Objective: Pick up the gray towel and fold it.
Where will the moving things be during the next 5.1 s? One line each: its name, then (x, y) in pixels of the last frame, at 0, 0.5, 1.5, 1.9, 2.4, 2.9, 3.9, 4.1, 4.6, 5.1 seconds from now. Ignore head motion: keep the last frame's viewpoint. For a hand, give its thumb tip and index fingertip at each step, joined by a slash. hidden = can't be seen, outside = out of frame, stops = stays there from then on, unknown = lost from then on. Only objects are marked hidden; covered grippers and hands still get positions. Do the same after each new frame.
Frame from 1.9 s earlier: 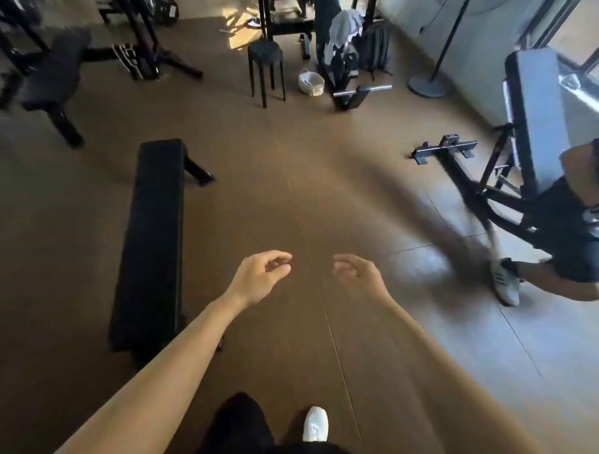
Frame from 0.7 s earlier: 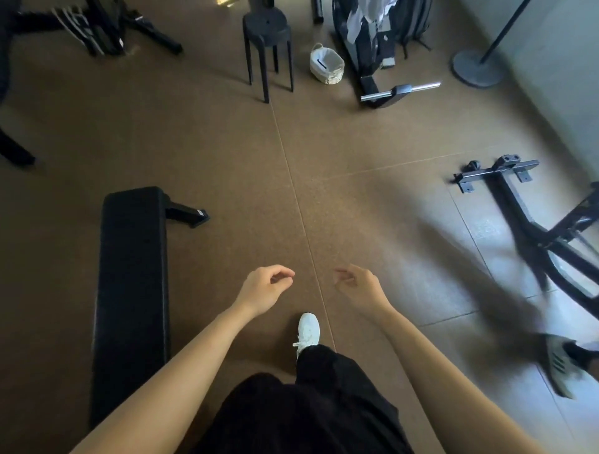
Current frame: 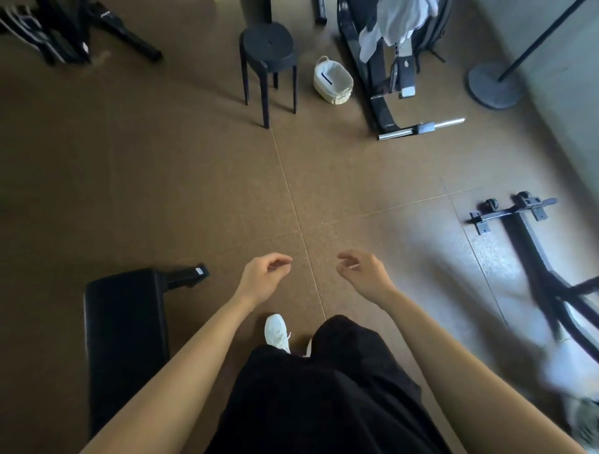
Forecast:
gray towel: (399, 21) (399, 21) (399, 21) (399, 21) (399, 21) (398, 22) (382, 7) (368, 1) (320, 23) (330, 42)
left hand: (287, 268)/(291, 263) (282, 129)/(285, 130) outside outside outside outside outside outside outside (321, 7)/(321, 7)
right hand: (344, 266)/(340, 258) (330, 135)/(326, 134) outside outside outside outside outside outside outside (339, 3)/(340, 1)

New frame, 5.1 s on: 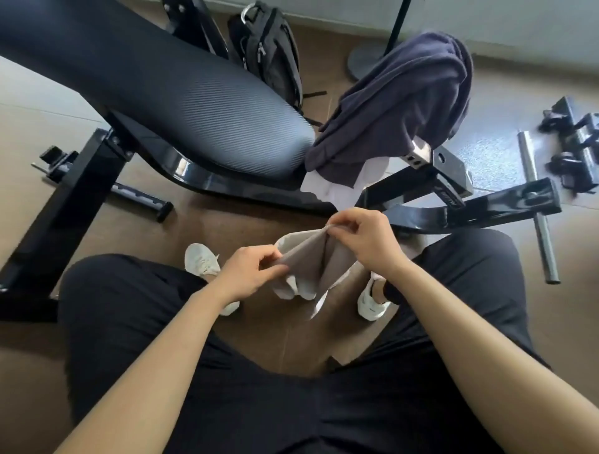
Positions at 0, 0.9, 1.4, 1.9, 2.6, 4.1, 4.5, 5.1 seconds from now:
gray towel: (314, 262) (301, 300) (319, 249) (304, 269) (310, 268) (280, 261) (283, 251) (297, 244)
left hand: (287, 267)/(286, 267) (301, 266)/(303, 257) (276, 252)/(276, 251) (287, 235)/(295, 225) (301, 244)/(306, 232) (223, 213)/(227, 208) (217, 216)/(220, 210) (235, 218)/(240, 215)
right hand: (331, 230)/(329, 227) (312, 262)/(312, 260) (345, 234)/(345, 232) (333, 241)/(331, 234) (324, 247)/(318, 233) (335, 274)/(338, 270) (356, 252)/(349, 236) (368, 227)/(366, 227)

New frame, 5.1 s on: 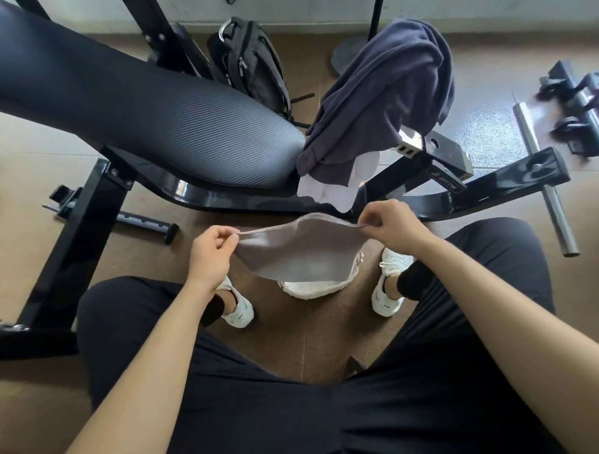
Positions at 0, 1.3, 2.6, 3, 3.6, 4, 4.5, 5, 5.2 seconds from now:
gray towel: (299, 249) (303, 244) (319, 257) (319, 245) (291, 264) (314, 255) (341, 224) (331, 236) (327, 247)
left hand: (231, 233)/(236, 229) (289, 235)/(288, 229) (306, 279)/(297, 237) (292, 246)/(293, 238) (283, 230)/(287, 224) (302, 247)/(300, 234) (298, 254)/(302, 247) (274, 236)/(276, 232) (278, 247)/(274, 241)
right hand: (364, 224)/(362, 224) (324, 228)/(318, 223) (322, 227)/(322, 224) (347, 218)/(342, 209) (313, 255)/(294, 239) (329, 237)/(307, 217) (379, 195)/(374, 163) (391, 220)/(375, 192) (397, 215)/(382, 198)

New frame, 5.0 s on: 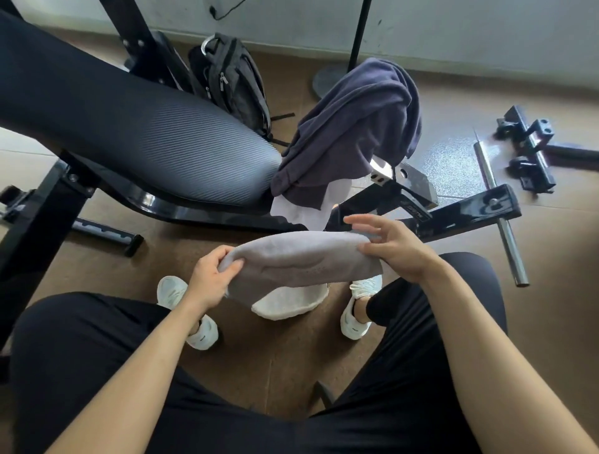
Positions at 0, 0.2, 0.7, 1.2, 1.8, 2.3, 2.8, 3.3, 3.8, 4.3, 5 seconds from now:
gray towel: (299, 262) (295, 273) (282, 268) (280, 272) (270, 275) (281, 280) (275, 277) (281, 273) (270, 285) (273, 282) (285, 262)
left hand: (242, 258)/(244, 255) (245, 270)/(242, 264) (215, 246)/(217, 244) (218, 248)/(217, 248) (261, 260)/(263, 250) (274, 267)/(273, 257) (264, 261)/(273, 260) (269, 279)/(259, 236) (250, 255)/(250, 247) (267, 269)/(259, 245) (276, 294)/(271, 247)
right hand: (359, 249)/(345, 221) (365, 244)/(351, 227) (358, 272)/(339, 252) (350, 259)/(336, 237) (288, 278)/(270, 266) (279, 257)/(292, 240) (277, 267)/(279, 252) (295, 266)/(288, 254) (308, 268)/(288, 250) (300, 281)/(278, 261) (310, 241)/(306, 245)

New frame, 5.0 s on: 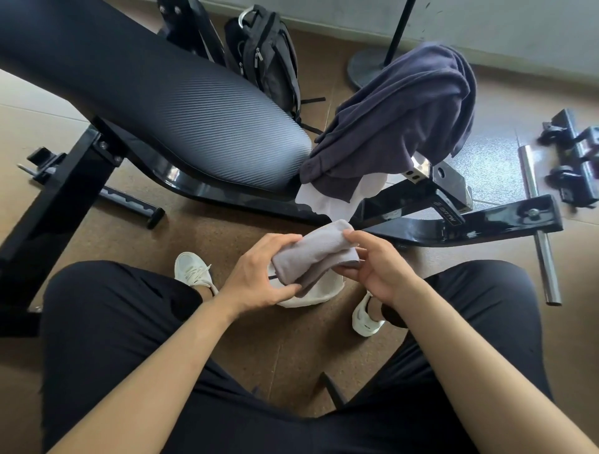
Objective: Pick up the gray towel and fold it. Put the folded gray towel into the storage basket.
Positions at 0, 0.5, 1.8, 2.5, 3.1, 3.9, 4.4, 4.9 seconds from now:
gray towel: (314, 255) (318, 243) (311, 249) (286, 249) (291, 267) (281, 276) stops
left hand: (301, 287)/(300, 237) (293, 257)/(282, 234) (295, 273)/(284, 249) (295, 267)/(289, 239) (269, 269)/(262, 260) (263, 272)/(261, 270) (264, 271)/(263, 272) (280, 223)/(285, 217)
right hand: (342, 236)/(335, 238) (351, 233)/(351, 217) (343, 234)/(341, 223) (294, 253)/(304, 233) (301, 269)/(299, 253) (286, 291)/(280, 269) (289, 284)/(280, 262) (315, 206)/(314, 206)

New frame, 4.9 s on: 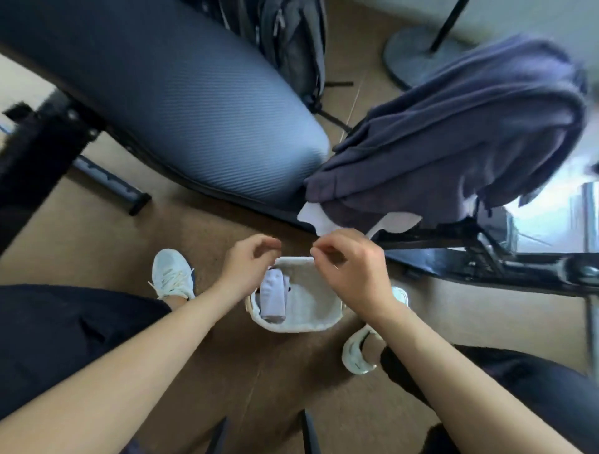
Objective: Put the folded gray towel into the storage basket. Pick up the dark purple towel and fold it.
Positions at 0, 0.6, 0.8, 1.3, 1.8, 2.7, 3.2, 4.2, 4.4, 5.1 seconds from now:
dark purple towel: (454, 140) (469, 131) (472, 128) (421, 160) (296, 211) (257, 291) (276, 328) (297, 335) (294, 314) (276, 293)
light lavender towel: (323, 219) (323, 219) (323, 219) (323, 219) (482, 106) (304, 260) stops
left hand: (272, 253)/(280, 245) (415, 145)/(412, 118) (408, 123)/(406, 128) (387, 36)/(402, 64) (150, 53)/(170, 98) (158, 237)/(166, 245) (183, 242)/(185, 254) (268, 312)/(262, 311) (252, 308)/(248, 305) (212, 241)/(219, 240)
right hand: (318, 247)/(318, 247) (521, 129)/(587, 83) (538, 112)/(580, 68) (557, 168)/(577, 161) (571, 171)/(556, 168) (388, 307)/(381, 302) (378, 273)/(378, 293) (313, 290)/(319, 292) (344, 278)/(349, 286) (355, 275)/(359, 262)

